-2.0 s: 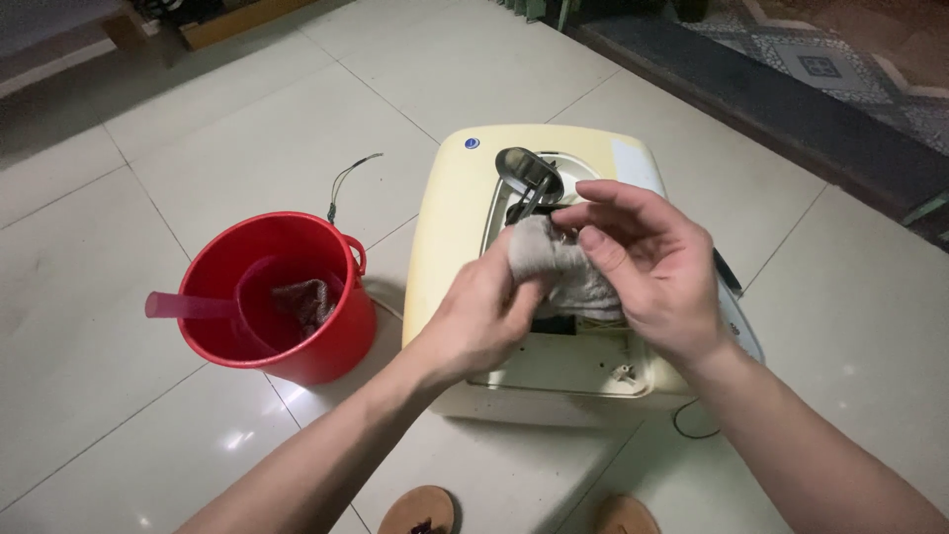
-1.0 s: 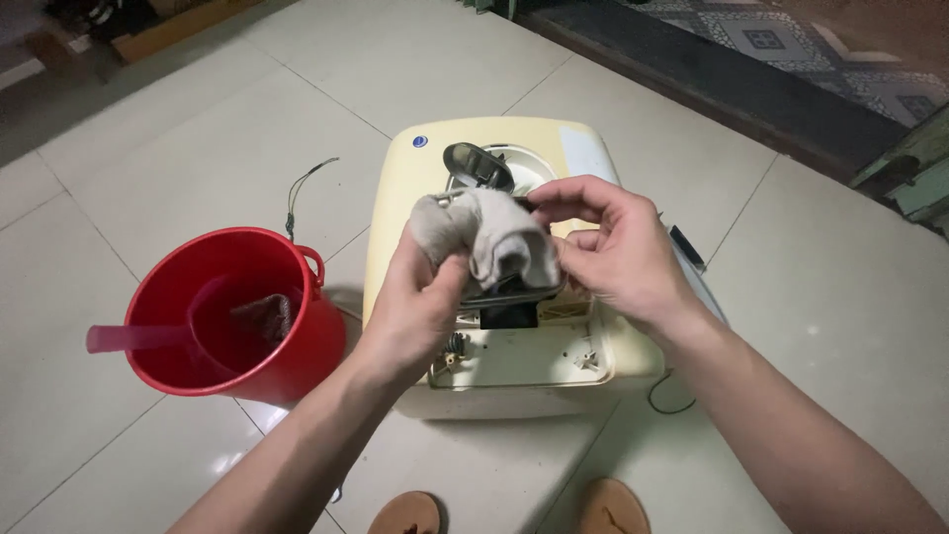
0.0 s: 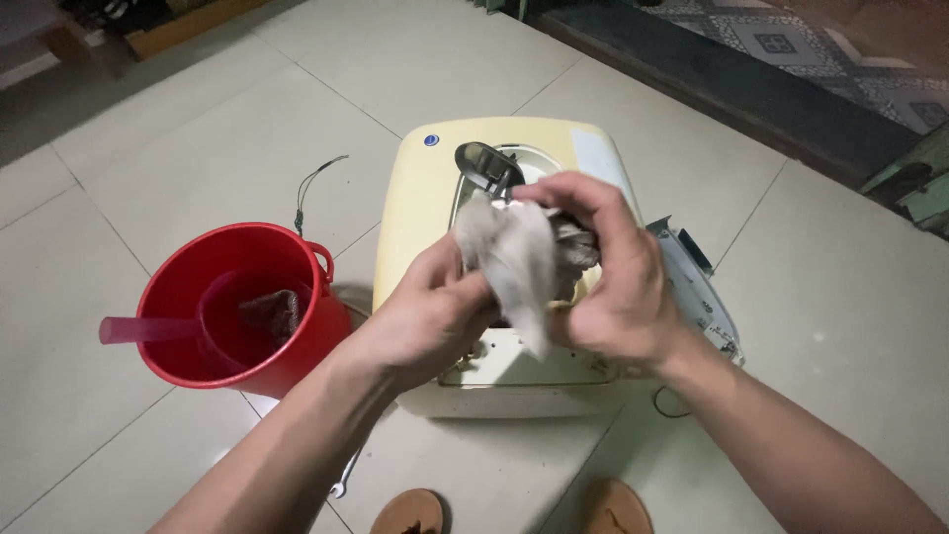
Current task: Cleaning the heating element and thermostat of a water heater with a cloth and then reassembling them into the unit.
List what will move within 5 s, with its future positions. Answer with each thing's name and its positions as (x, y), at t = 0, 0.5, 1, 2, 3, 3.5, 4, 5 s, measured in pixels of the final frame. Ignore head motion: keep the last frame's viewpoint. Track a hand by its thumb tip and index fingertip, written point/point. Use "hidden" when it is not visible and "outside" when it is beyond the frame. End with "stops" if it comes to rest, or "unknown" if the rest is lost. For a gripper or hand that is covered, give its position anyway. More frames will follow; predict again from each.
grey cleaning cloth: (516, 263) (513, 276) (546, 247) (515, 268) (492, 214) (499, 246) (459, 255) (387, 257)
oval metal flange plate: (571, 237) hidden hidden (541, 221) (548, 201) (552, 192) (577, 161) hidden
left hand: (502, 279)/(528, 237) (486, 248)/(515, 264) (511, 244)/(548, 254) (513, 248)/(530, 239) (511, 253)/(508, 239) (511, 265)/(510, 253) (444, 259)/(458, 252) (355, 258)/(354, 225)
right hand: (527, 311)/(547, 186) (506, 300)/(514, 204) (517, 303)/(585, 157) (534, 308)/(595, 169) (532, 312)/(552, 189) (533, 276)/(577, 162) (579, 221)/(691, 85) (665, 344)/(656, 330)

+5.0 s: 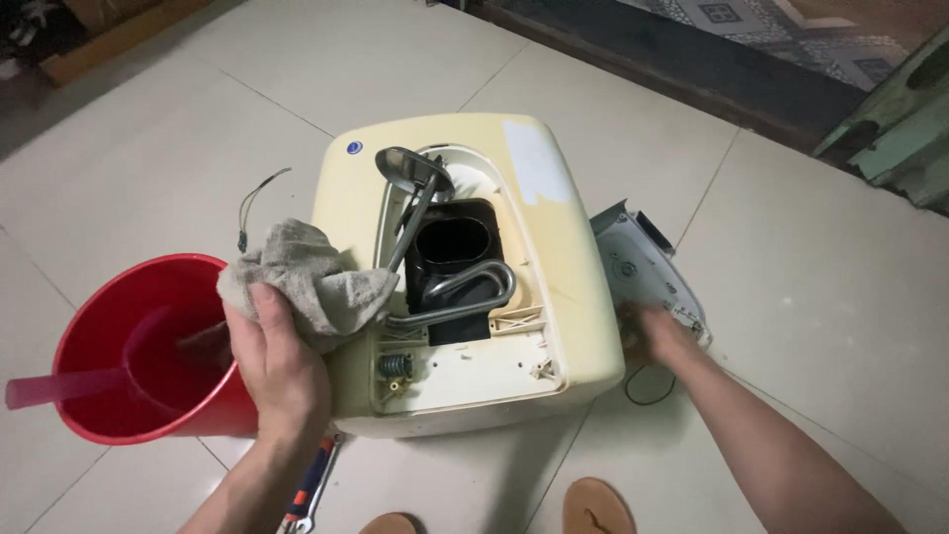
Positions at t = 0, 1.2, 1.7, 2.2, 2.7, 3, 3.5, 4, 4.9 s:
grey cleaning cloth: (308, 282) (311, 156) (316, 237) (325, 373) (530, 159) (548, 233) (519, 252) (498, 160) hidden
metal heating element: (423, 252) (423, 252) (423, 252) (423, 252) (423, 252) (423, 252) (423, 252) (423, 252) (409, 236)
left hand: (266, 290)/(267, 251) (327, 167)/(321, 159) (315, 237)/(330, 279) (298, 295)/(362, 349) (308, 150)/(361, 142) (332, 198)/(355, 185) (322, 202)/(367, 207) (366, 206)/(386, 223) (399, 247)/(395, 213)
right hand: (630, 324)/(622, 310) (568, 227)/(575, 181) (564, 241)/(580, 184) (508, 355)/(527, 197) (525, 160)/(542, 104) (566, 239)/(568, 196) (539, 237)/(524, 215) (529, 151)/(532, 136) (636, 308)/(628, 320)

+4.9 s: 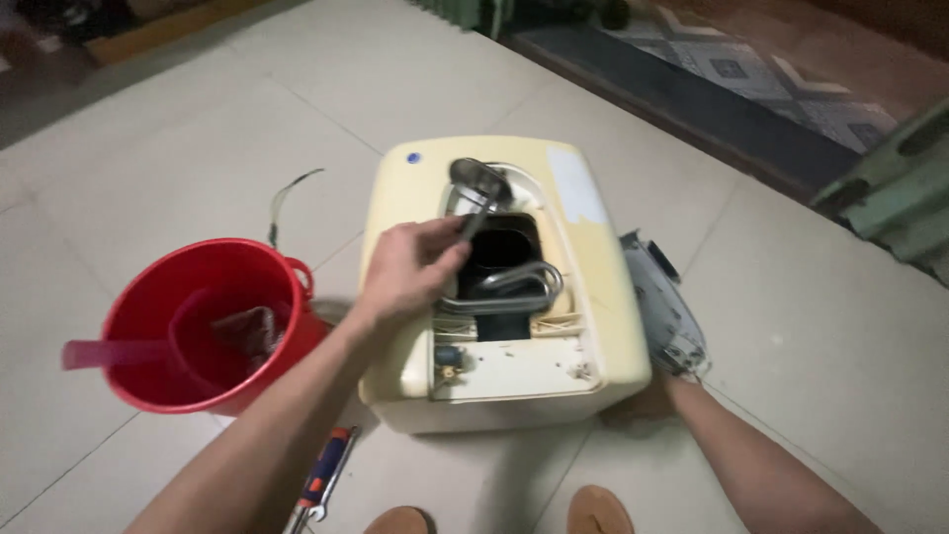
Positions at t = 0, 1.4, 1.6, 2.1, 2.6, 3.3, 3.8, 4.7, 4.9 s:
metal heating element: (474, 245) (485, 242) (486, 242) (485, 242) (488, 253) (481, 263) (495, 268) (543, 300) (548, 302)
black rubber gasket ring: hidden (667, 267) (666, 267) (685, 197) (636, 115) (522, 180) (511, 186) (511, 208) (515, 209)
left hand: (465, 253)/(459, 223) (468, 244)/(465, 216) (467, 245)/(467, 215) (476, 244)/(474, 215) (472, 259)/(477, 219) (470, 269)/(478, 227) (484, 261)/(482, 237) (475, 220)/(484, 203) (481, 226)/(485, 204)
right hand: (652, 338)/(642, 349) (663, 293)/(669, 286) (664, 299)/(665, 288) (681, 226)/(688, 210) (648, 141)/(671, 93) (551, 165)/(524, 156) (503, 211)/(508, 145) (520, 213)/(516, 188) (528, 217)/(524, 194)

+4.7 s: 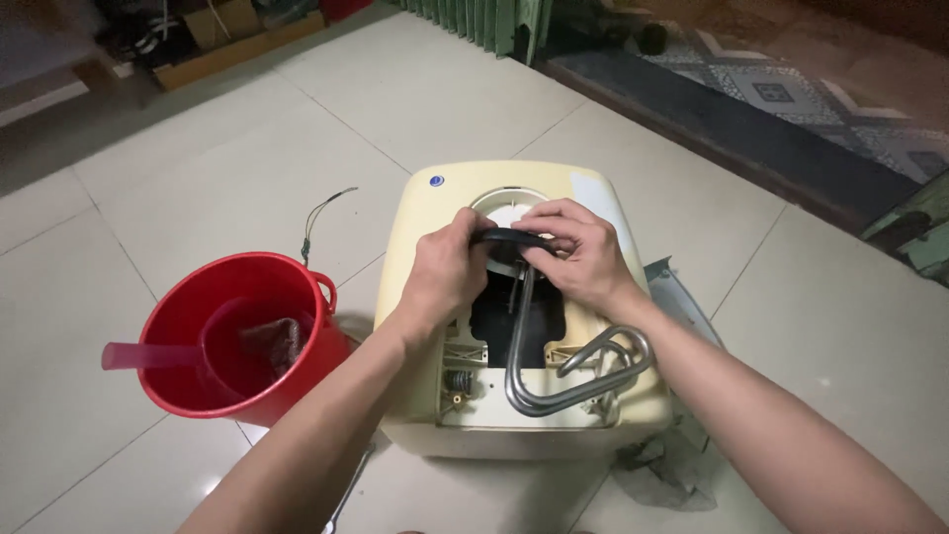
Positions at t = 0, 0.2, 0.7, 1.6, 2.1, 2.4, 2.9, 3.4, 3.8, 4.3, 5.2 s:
metal heating element: (541, 334) (547, 337) (547, 342) (542, 329) (556, 322) (555, 328) (549, 330) (537, 332) (539, 330) (557, 330) (556, 327)
left hand: (479, 249)/(488, 234) (483, 256)/(489, 234) (487, 261)/(489, 238) (482, 266)/(494, 231) (492, 262)/(500, 230) (489, 262)/(503, 235) (485, 263)/(500, 237) (481, 266)/(496, 240) (484, 264)/(500, 238) (488, 267)/(502, 235) (494, 262)/(493, 237)
right hand: (521, 246)/(518, 221) (530, 250)/(526, 227) (531, 261)/(527, 230) (543, 269)/(558, 207) (550, 265)/(564, 197) (546, 267)/(560, 204) (543, 270)/(554, 206) (543, 275)/(546, 210) (542, 276)/(550, 213) (552, 267)/(557, 213) (557, 270)/(555, 212)

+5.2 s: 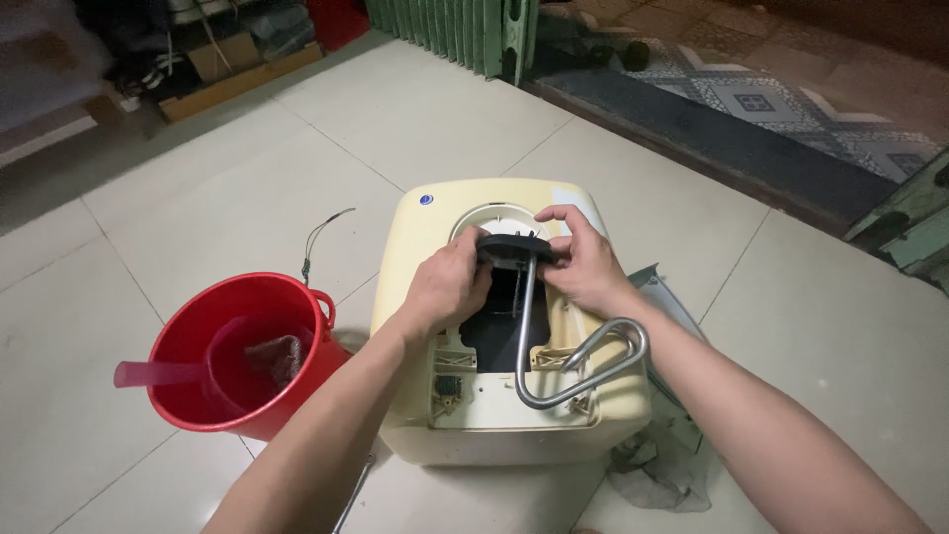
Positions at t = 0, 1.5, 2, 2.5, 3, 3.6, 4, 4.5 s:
metal heating element: (546, 331) (550, 339) (547, 342) (553, 345) (553, 346) (567, 351) (566, 349) (559, 346)
black rubber gasket ring: (516, 248) (516, 257) (516, 259) (519, 262) (518, 264) (509, 273) (507, 268) (504, 257)
left hand: (484, 270)/(483, 247) (498, 281)/(485, 269) (502, 280)/(488, 270) (502, 282)/(490, 273) (504, 285)/(491, 275) (505, 293)/(502, 275) (501, 281)/(501, 267) (495, 271)/(495, 257)
right hand: (544, 275)/(540, 220) (541, 279)/(537, 236) (541, 281)/(548, 238) (549, 285)/(547, 248) (550, 272)/(528, 244) (540, 256)/(530, 256) (534, 255)/(516, 254) (531, 251)/(520, 244)

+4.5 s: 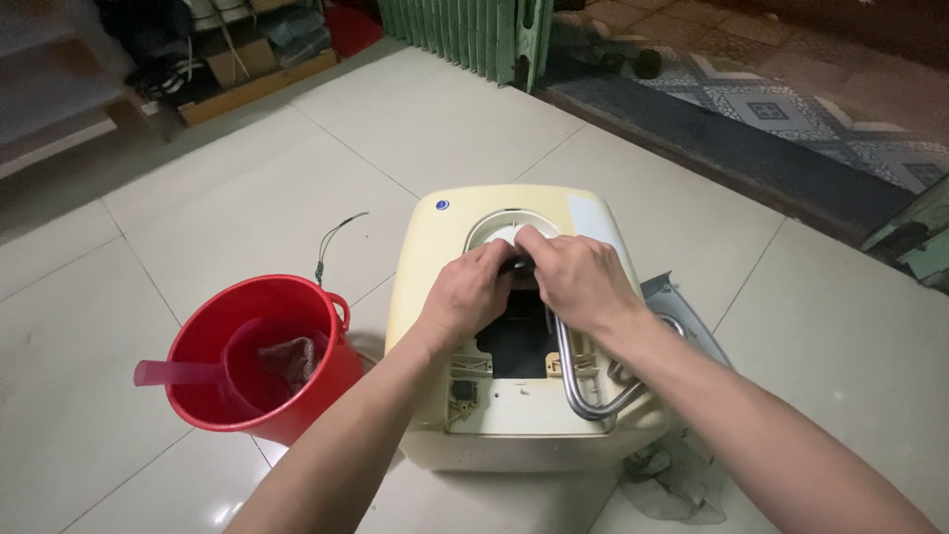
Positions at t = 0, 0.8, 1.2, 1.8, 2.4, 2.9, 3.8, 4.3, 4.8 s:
metal heating element: (571, 350) (570, 349) (570, 348) (560, 312) (559, 320) (556, 324) (561, 324) stops
black rubber gasket ring: (517, 263) hidden hidden (518, 239) (522, 243) (522, 244) (522, 247) stops
left hand: (508, 276)/(509, 262) (499, 274)/(491, 286) (501, 274)/(486, 289) (495, 266)/(496, 266) (496, 272)/(497, 273) (499, 269)/(500, 274) (506, 273)/(498, 274) (510, 269)/(497, 285) (508, 276)/(495, 290)
right hand: (545, 257)/(534, 250) (521, 259)/(496, 243) (499, 253)/(487, 248) (577, 274)/(568, 219) (564, 251)/(544, 215) (570, 249)/(558, 220) (561, 250)/(556, 226) (555, 247)/(559, 232) (556, 250)/(539, 222)

